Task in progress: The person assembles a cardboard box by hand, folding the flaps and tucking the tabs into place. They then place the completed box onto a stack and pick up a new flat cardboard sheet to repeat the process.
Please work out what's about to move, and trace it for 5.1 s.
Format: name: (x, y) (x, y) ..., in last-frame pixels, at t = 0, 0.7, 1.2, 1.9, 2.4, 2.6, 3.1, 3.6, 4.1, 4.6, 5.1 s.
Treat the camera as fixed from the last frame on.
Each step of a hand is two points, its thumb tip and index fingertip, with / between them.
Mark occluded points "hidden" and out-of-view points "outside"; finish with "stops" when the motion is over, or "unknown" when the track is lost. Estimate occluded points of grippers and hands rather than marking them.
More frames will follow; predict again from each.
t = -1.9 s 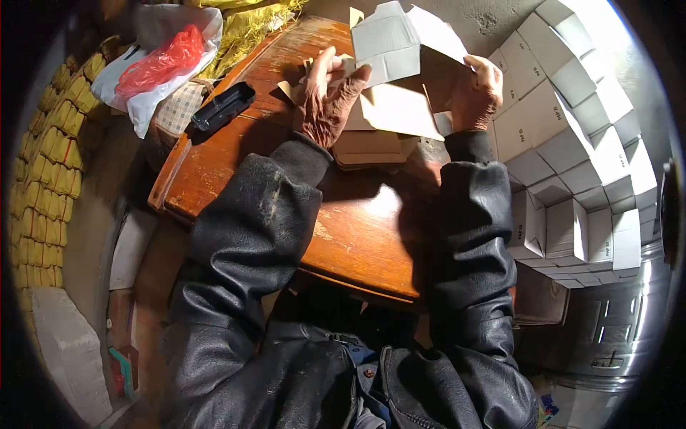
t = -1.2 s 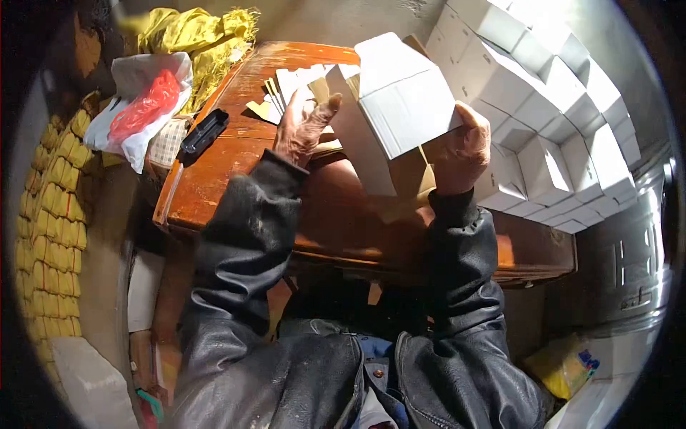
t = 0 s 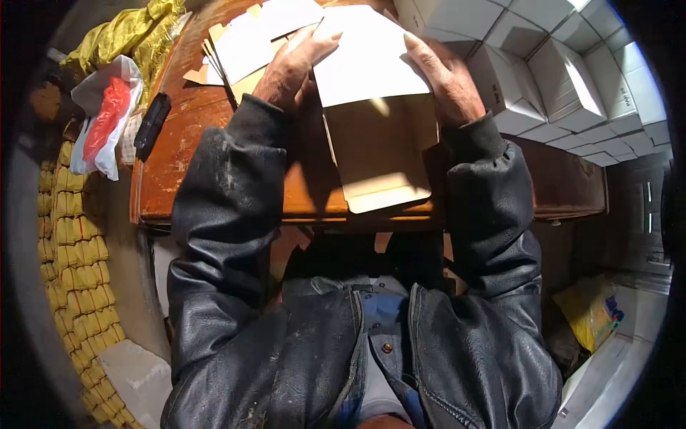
white cardboard box: (372, 86) (373, 94) (387, 101) (393, 93) (384, 91) (383, 90) (377, 95) (383, 96) stops
left hand: (327, 33)/(339, 28) (334, 41)/(337, 32) (349, 43)/(351, 32) (359, 165)/(371, 68) (337, 173)/(348, 52) (342, 162)/(343, 47) (369, 133)/(330, 37) (381, 120)/(370, 55) (371, 110)/(367, 58) (366, 111)/(365, 59) (371, 116)/(370, 60)
right hand: (410, 43)/(401, 43) (434, 148)/(438, 86) (402, 150)/(437, 64) (425, 110)/(445, 70) (423, 113)/(434, 80) (423, 113)/(434, 79) (416, 120)/(430, 78) (406, 110)/(429, 77) (417, 116)/(435, 78) (401, 225)/(403, 182) (413, 171)/(416, 150)

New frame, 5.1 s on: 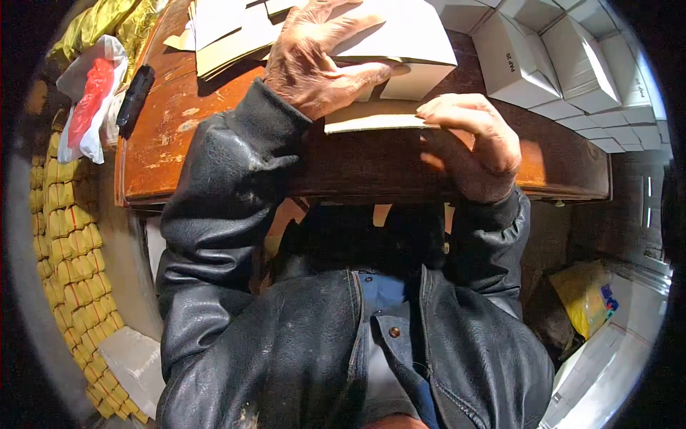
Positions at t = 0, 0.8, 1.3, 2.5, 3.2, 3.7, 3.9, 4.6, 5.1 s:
white cardboard box: (394, 48) (386, 51) (387, 50) (389, 48) (393, 45) (393, 45) (391, 42) (380, 38) (403, 33)
left hand: (376, 73)/(377, 12) (378, 73)/(379, 14) (347, 73)/(369, 21) (354, 88)/(370, 26) (364, 86)/(350, 3) (364, 102)/outside (370, 97)/outside (376, 86)/(335, 3) (375, 98)/outside
right hand: (425, 135)/(431, 111) (416, 104)/(424, 71) (423, 97)/(432, 66) (436, 69)/(455, 47) (439, 65)/(452, 41) (431, 72)/(456, 42) (438, 70)/(459, 41) (430, 71)/(450, 40) (474, 53)/(463, 45)

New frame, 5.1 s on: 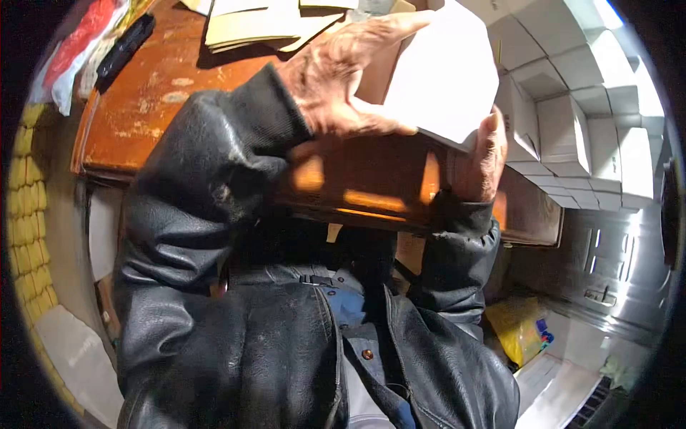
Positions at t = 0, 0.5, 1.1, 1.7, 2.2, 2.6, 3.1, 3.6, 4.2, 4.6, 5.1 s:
white cardboard box: (439, 77) (428, 93) (436, 105) (430, 105) (429, 107) (436, 114) (435, 116) (443, 124) stops
left hand: (402, 132)/(446, 26) (402, 122)/(426, 44) (391, 128)/(424, 86) (394, 131)/(425, 86) (388, 132)/(410, 67) (394, 134)/(396, 56) (396, 135)/(399, 57) (399, 135)/(405, 56) (404, 112)/(399, 36) (416, 83)/(417, 33) (427, 122)/(446, 71)
right hand: (489, 113)/(475, 99) (425, 167)/(501, 97) (441, 169)/(490, 109) (435, 169)/(480, 102) (448, 165)/(486, 115) (476, 170)/(505, 119) (460, 158)/(490, 116) (487, 158)/(516, 114) (486, 172)/(506, 108) (491, 172)/(507, 107) (470, 159)/(494, 109)

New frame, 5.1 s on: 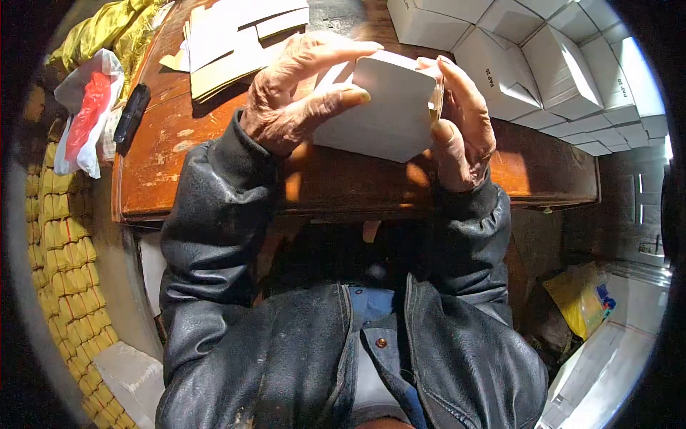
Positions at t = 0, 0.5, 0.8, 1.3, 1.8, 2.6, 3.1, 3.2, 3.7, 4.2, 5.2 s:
white cardboard box: (382, 105) (386, 101) (385, 101) (383, 100) (381, 104) (374, 109) (370, 107) (371, 109) (371, 114) (376, 106) (370, 93)
left hand: (361, 106)/(366, 52) (348, 93)/(376, 73) (353, 108)/(376, 87) (354, 121)/(369, 99) (353, 92)/(359, 52) (374, 133)/(368, 77) (374, 138)/(365, 94) (377, 133)/(363, 91) (372, 140)/(358, 96) (363, 111)/(362, 77) (341, 87)/(336, 30)
right hand: (426, 126)/(437, 67) (420, 121)/(428, 87) (424, 116)/(427, 77) (428, 112)/(441, 66) (411, 122)/(427, 70) (373, 149)/(392, 75) (373, 148)/(382, 92) (380, 145)/(384, 93) (372, 152)/(379, 87) (388, 152)/(388, 99) (422, 115)/(406, 86)

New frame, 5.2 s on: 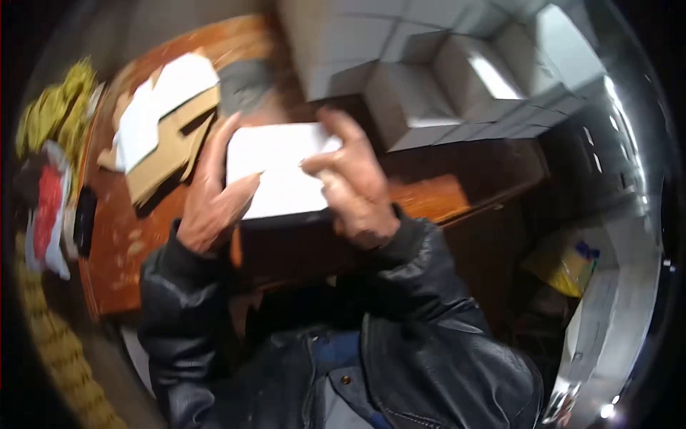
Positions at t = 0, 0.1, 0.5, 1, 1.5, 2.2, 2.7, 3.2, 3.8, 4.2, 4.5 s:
white cardboard box: (281, 172) (280, 175) (279, 183) (438, 124) (518, 75) (508, 66) (510, 65) (521, 54) stops
left hand: (252, 176)/(238, 117) (250, 176)/(237, 116) (244, 176)/(241, 123) (217, 150)/(235, 122) (241, 158)/(248, 132) (253, 171)/(254, 139) (258, 175)/(259, 141) (255, 182)/(263, 149) (265, 190)/(268, 152) stops
right hand: (328, 187)/(309, 160) (312, 203)/(308, 170) (313, 237)/(312, 188) (435, 216)/(505, 167) (518, 89)/(563, 88) (511, 90)/(557, 84) (523, 101)/(554, 95) (492, 79)/(512, 58) (487, 82)/(506, 62) (464, 75)/(483, 51) (480, 55)/(500, 37)

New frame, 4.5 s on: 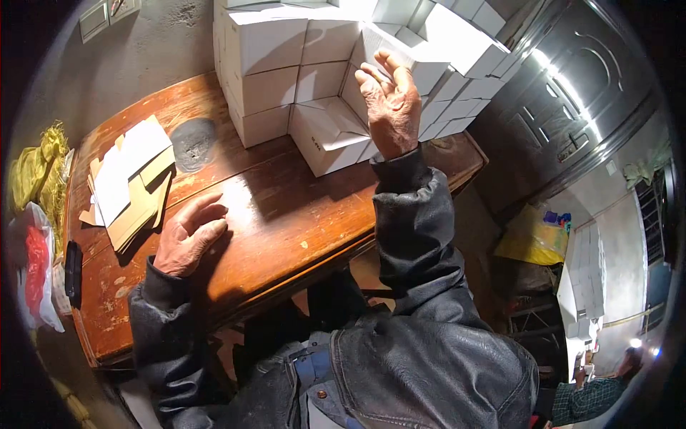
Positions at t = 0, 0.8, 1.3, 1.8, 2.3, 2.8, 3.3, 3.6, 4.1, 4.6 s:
flat white cardboard sheet: (131, 172) (131, 172) (126, 174) (121, 165) (115, 169) (117, 170) (124, 141) (128, 139) (116, 156) (117, 149)
stack of flat cardboard sheets: (131, 187) (131, 187) (130, 192) (127, 185) (123, 188) (123, 189) (128, 202) (143, 205) (138, 213) (141, 214)
left hand: (219, 223)/(219, 196) (101, 175)/(79, 167) (109, 189)/(98, 194) (102, 191)/(96, 197) (74, 191)/(87, 182) (68, 197)/(82, 182) (68, 196)/(76, 181) (71, 195)/(79, 183) (69, 200)/(75, 189) (71, 192)/(75, 197)
right hand: (360, 76)/(379, 54) (175, 152)/(179, 127) (150, 148)/(172, 140) (149, 135)/(153, 133) (137, 134)/(145, 121) (153, 121)/(151, 118) (174, 112)/(167, 116) (183, 111)/(179, 116) (167, 118)/(166, 118) (168, 105)/(164, 107)

